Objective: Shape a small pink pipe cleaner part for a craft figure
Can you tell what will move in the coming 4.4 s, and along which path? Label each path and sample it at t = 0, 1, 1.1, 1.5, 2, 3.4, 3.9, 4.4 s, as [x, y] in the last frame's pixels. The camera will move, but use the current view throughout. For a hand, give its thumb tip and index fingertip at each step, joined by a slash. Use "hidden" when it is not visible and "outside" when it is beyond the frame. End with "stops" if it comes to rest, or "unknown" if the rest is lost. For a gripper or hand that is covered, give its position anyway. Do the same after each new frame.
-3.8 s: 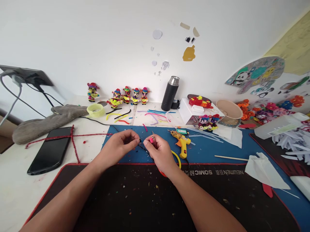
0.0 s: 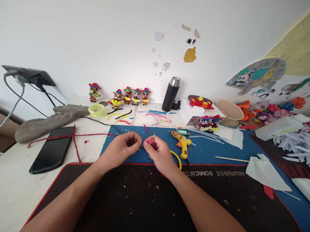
pink lighter: [152, 141] [152, 141] [152, 141] [152, 141] [152, 142] [148, 148] [144, 154] [144, 155]
tiny black pipe cleaner piece: [142, 142] [142, 141] [142, 142] [142, 142] hidden hidden [135, 153] [135, 155]
left hand: [143, 142]/[140, 145] [143, 141]/[140, 145] [143, 141]/[140, 145] [144, 141]/[140, 144] [136, 150]/[138, 152] [138, 136]/[143, 134] [128, 129]/[147, 131] [127, 129]/[146, 130]
right hand: [144, 142]/[145, 146] [144, 141]/[145, 145] [144, 142]/[145, 146] [144, 141]/[146, 146] [144, 141]/[145, 146] [140, 148]/[141, 151] [139, 156]/[136, 154] [138, 157]/[136, 156]

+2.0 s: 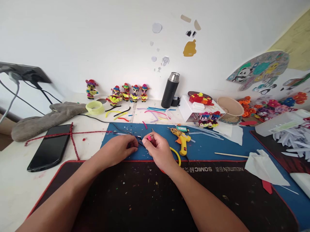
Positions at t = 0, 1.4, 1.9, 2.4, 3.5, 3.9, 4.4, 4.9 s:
pink lighter: [151, 139] [147, 145] [143, 151] [143, 152] [147, 146] [151, 142] stops
left hand: [135, 147]/[137, 149] [137, 133]/[142, 131] [127, 126]/[146, 128] [125, 126]/[144, 127] [122, 124]/[143, 125] [125, 124]/[146, 127] [129, 124]/[150, 129] [130, 126]/[147, 128]
right hand: [143, 138]/[144, 143] [139, 145]/[140, 148] [138, 153]/[135, 152] [137, 154]/[135, 153] [139, 146]/[139, 148] [145, 141]/[144, 141] [146, 140]/[146, 142] [144, 142]/[144, 145]

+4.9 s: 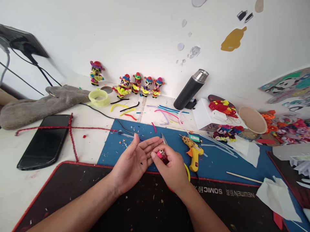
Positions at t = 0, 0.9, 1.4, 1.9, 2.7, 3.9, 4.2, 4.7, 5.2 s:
pink lighter: [162, 155] [166, 151] [160, 154] [158, 159] [156, 161] [154, 163] [153, 163] stops
left hand: [140, 132]/[160, 138] [136, 130]/[157, 134] [134, 129]/[158, 134] [139, 131]/[160, 137] stops
right hand: [154, 154]/[153, 156] [157, 150]/[156, 151] [155, 154]/[154, 152] [152, 159]/[150, 158] [149, 160]/[144, 158] [147, 163]/[142, 159] [147, 164]/[141, 158] stops

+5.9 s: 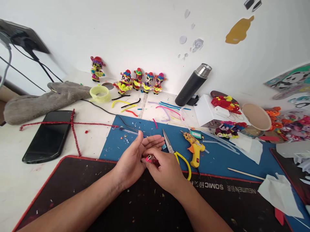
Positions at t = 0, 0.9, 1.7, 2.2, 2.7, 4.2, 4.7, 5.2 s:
pink lighter: [152, 159] [154, 157] [154, 155] [155, 154] [156, 156] [151, 155] [151, 151] [156, 149]
tiny black pipe cleaner piece: hidden [142, 162] [141, 160] [140, 159] [140, 158] hidden [139, 157] [138, 156]
tiny black pipe cleaner piece: hidden hidden hidden hidden [143, 153] hidden [137, 154] [136, 152]
left hand: [142, 129]/[161, 137] [144, 130]/[161, 138] [143, 129]/[159, 137] [139, 127]/[157, 134] [137, 127]/[156, 133] [137, 126]/[158, 134] [135, 124]/[156, 131] [133, 123]/[155, 128]
right hand: [146, 159]/[141, 156] [147, 158]/[145, 158] [146, 154]/[146, 157] [147, 154]/[144, 155] [147, 156]/[145, 154] [145, 156]/[141, 154] [144, 151]/[139, 149] [147, 148]/[144, 148]

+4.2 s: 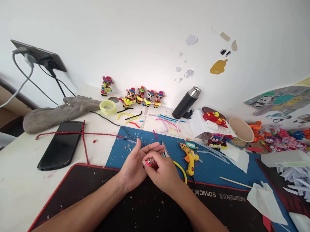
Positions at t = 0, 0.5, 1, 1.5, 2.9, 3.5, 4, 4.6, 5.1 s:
pink lighter: [152, 163] [152, 159] [157, 157] [151, 164] [152, 163] [156, 161] [154, 163] stops
left hand: [141, 137]/[159, 144] [139, 135]/[156, 141] [137, 134]/[156, 139] [136, 133]/[156, 137] [140, 136]/[160, 144] [139, 136]/[159, 143] [139, 136]/[158, 142] [139, 136]/[157, 142] [141, 137]/[160, 145]
right hand: [147, 164]/[143, 162] [147, 159]/[142, 157] [149, 156]/[146, 157] [147, 165]/[141, 163] [147, 164]/[144, 163] [151, 161]/[146, 158] [150, 162]/[144, 159] stops

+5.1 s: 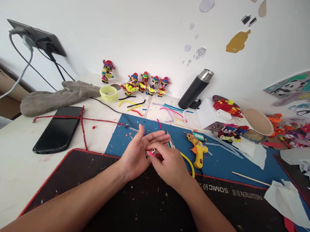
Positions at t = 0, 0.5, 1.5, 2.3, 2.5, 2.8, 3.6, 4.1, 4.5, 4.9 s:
left hand: [143, 124]/[165, 133] [142, 123]/[164, 132] [141, 123]/[162, 130] [141, 123]/[162, 130] [141, 122]/[162, 129] [142, 123]/[163, 131] [142, 123]/[163, 131] [142, 123]/[163, 131] [142, 123]/[163, 131] [139, 121]/[161, 127]

